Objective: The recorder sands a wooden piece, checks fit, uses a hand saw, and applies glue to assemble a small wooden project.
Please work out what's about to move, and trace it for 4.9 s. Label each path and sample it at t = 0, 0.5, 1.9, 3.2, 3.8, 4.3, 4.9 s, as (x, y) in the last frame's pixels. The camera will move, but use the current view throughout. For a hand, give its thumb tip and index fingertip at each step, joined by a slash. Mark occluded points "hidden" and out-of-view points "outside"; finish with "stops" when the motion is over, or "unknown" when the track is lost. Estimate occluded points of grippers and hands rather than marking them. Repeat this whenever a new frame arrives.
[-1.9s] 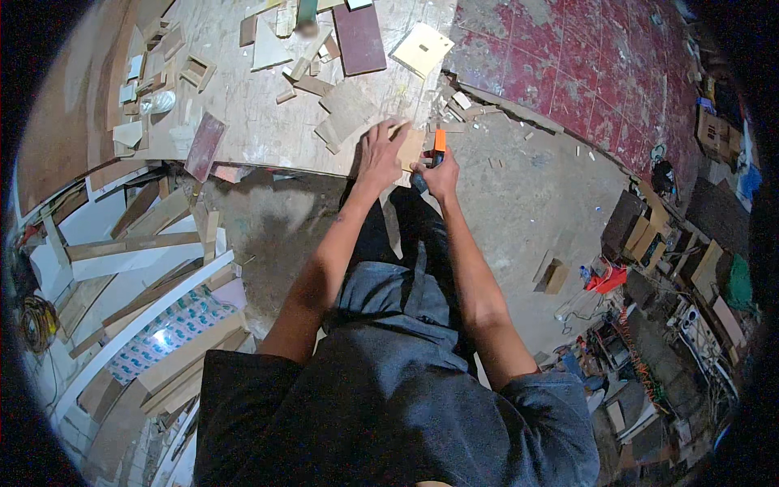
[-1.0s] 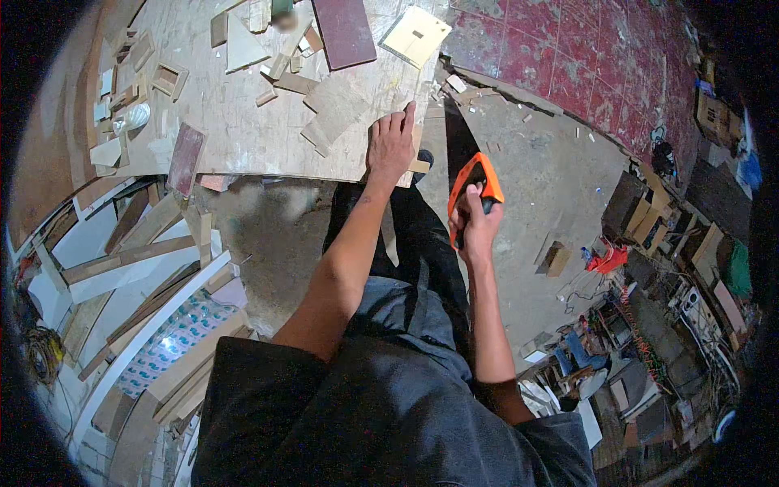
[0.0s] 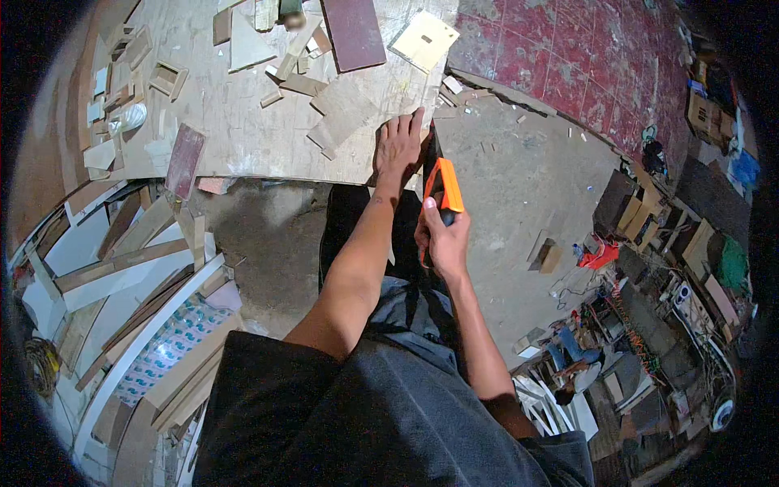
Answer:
left hand: (417, 132)/(420, 111) (417, 135)/(416, 126) stops

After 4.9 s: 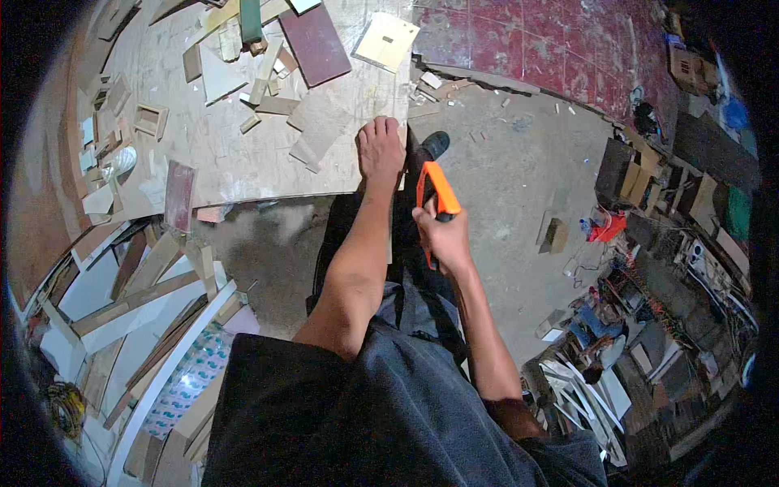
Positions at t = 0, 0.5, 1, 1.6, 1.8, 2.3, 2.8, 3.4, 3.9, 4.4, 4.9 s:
hand saw with orange handle: (427, 179) (421, 172) (422, 194) (477, 177) (467, 178) (477, 177) (475, 183) (494, 144) (386, 28) (377, 12) (380, 15)
small square plywood piece: hidden hidden hidden (399, 140) (381, 141) (384, 150) (367, 149) (367, 152) (357, 150) stops
left hand: (394, 133)/(392, 124) (395, 132)/(394, 122) (393, 136)/(392, 126) (391, 130)/(389, 122) (370, 126)/(366, 121) (372, 148)/(365, 138) (379, 169)/(378, 151) (371, 168)/(370, 161) (370, 165)/(368, 163) (348, 192)/(347, 192) (268, 237)/(269, 239)
right hand: (413, 211)/(427, 215) (410, 214)/(425, 221) (411, 226)/(422, 234) (457, 206)/(464, 214) (454, 209)/(463, 218) (462, 205)/(471, 213) (466, 210)/(475, 219) (469, 183)/(480, 188) (401, 113)/(404, 100) (376, 101)/(376, 81) (380, 147)/(408, 124)

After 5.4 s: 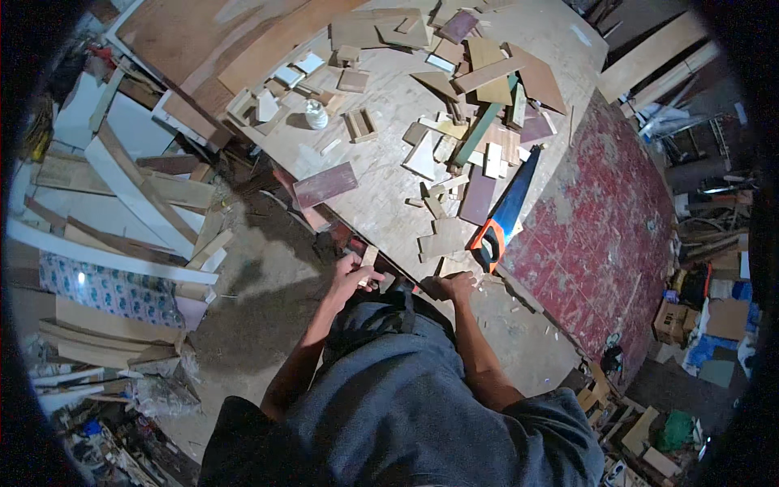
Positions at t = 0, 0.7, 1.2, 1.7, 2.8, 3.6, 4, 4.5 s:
small square plywood piece: (454, 269) (433, 258) (396, 210) (380, 212) (377, 207) (377, 207) (377, 207) hidden
narrow plywood strip: (369, 259) (395, 256) (359, 202) (308, 180) (284, 166) (281, 160) (294, 138) (306, 151)
glue-coated applicator stick: (312, 107) (312, 107) (312, 107) (312, 107) (320, 107) (325, 102) (325, 96) (330, 123)
left hand: (370, 266)/(368, 267) (393, 254)/(400, 263) (356, 198)/(362, 201) (311, 172)/(320, 170) (274, 156)/(295, 163) (270, 150)/(288, 151) (279, 127)/(299, 127) (288, 126)/(321, 130)
right hand: (437, 279)/(470, 276) (422, 269)/(428, 261) (401, 220)/(405, 217) (392, 225)/(408, 223) (329, 106)/(336, 110) (354, 100)/(353, 109) (370, 98)/(363, 103) (386, 133)/(384, 124)

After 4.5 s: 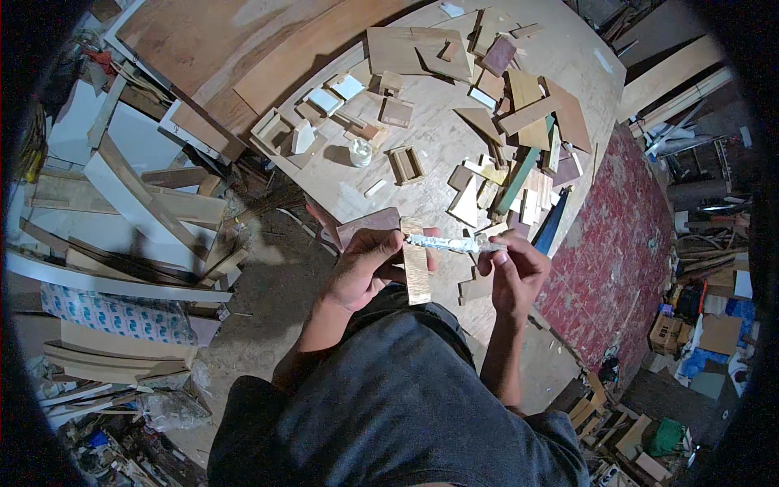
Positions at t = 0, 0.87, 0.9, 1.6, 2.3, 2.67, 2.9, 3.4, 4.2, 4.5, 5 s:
narrow plywood strip: (415, 262) (441, 287) (440, 288) (450, 292) (450, 280) (448, 280) (449, 278) (445, 274) (449, 280) (454, 290) (454, 284)
glue-coated applicator stick: (453, 245) (481, 280) (482, 280) (494, 267) (486, 278) (477, 275) (481, 269) (484, 275) (486, 275) (489, 254) (499, 246)
left hand: (395, 232)/(426, 233) (420, 264)/(439, 254) (421, 265)/(440, 255) (443, 276)/(457, 256) (434, 260)/(455, 248) (434, 259)/(456, 248) (433, 256)/(452, 243) (429, 249)/(449, 240) (429, 251)/(451, 247) (438, 266)/(456, 260) (439, 259)/(455, 252)
right hand: (498, 252)/(494, 239) (515, 280)/(518, 269) (514, 280)/(518, 269) (530, 258)/(523, 262) (523, 268)/(519, 269) (516, 263)/(512, 271) (521, 259)/(517, 269) (518, 264)/(515, 267) (516, 276)/(520, 265) (523, 262)/(523, 253) (529, 257)/(526, 247)

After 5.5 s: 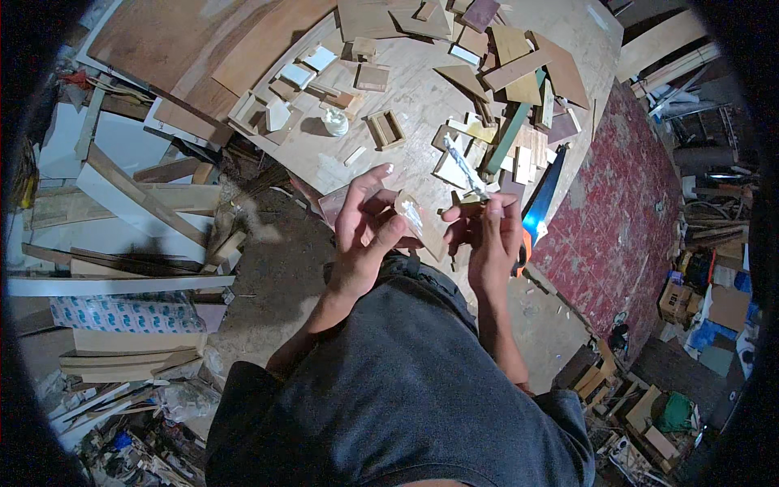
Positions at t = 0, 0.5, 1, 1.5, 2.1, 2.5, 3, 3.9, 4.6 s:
narrow plywood strip: (419, 226) (418, 237) (423, 243) (441, 206) (444, 213) (436, 220) (421, 232) (369, 223) (329, 184)
glue-coated applicator stick: (466, 168) (441, 159) (418, 169) (455, 152) (458, 164) (444, 163) (419, 174) (420, 172) (359, 165)
left hand: (403, 216)/(388, 168) (401, 227)/(385, 162) (409, 235)/(392, 164) (433, 264)/(441, 232) (425, 264)/(429, 243) (412, 207)/(418, 210) (404, 215)/(430, 212) (349, 201)/(379, 205) (305, 163)/(331, 158)
right hand: (499, 200)/(487, 201) (474, 191)/(456, 197) (448, 194)/(424, 203) (474, 184)/(457, 188) (472, 192)/(458, 198) (467, 194)/(452, 200) (448, 198)/(433, 207) (456, 187)/(436, 203) (402, 163)/(400, 176)

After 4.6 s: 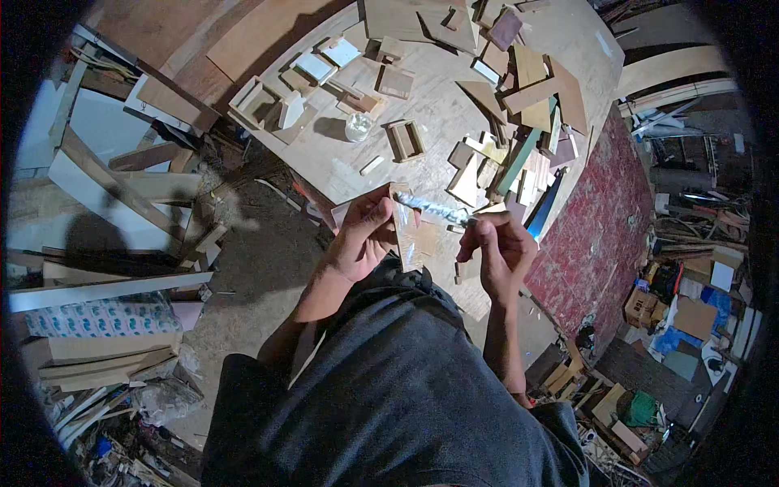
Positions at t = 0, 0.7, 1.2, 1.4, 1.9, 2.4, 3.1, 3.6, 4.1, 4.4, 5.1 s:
narrow plywood strip: (405, 228) (397, 218) (406, 219) (407, 219) (417, 224) (421, 228) (427, 255) (428, 264) (429, 269) (387, 249) (321, 222)
glue-coated applicator stick: (433, 208) (428, 216) (438, 203) (441, 211) (450, 207) (449, 224) (454, 224) (460, 253) (456, 263) (436, 259) (368, 126)
left hand: (381, 201)/(405, 196) (378, 182)/(407, 191) (389, 192)/(413, 186) (393, 193)/(415, 188) (402, 196)/(421, 191) (401, 199)/(422, 194) (407, 221)/(429, 218) (413, 237)/(430, 232) (409, 248)/(426, 234) (365, 235)/(379, 218) (296, 219)/(307, 202)
right hand: (484, 218)/(475, 226) (474, 211)/(469, 224) (480, 201)/(476, 219) (487, 204)/(480, 222) (493, 208)/(486, 225) (493, 224)/(487, 233) (489, 241)/(488, 240) (493, 264)/(492, 264) (494, 270)/(492, 271) (472, 254)/(471, 255) (377, 125)/(386, 128)

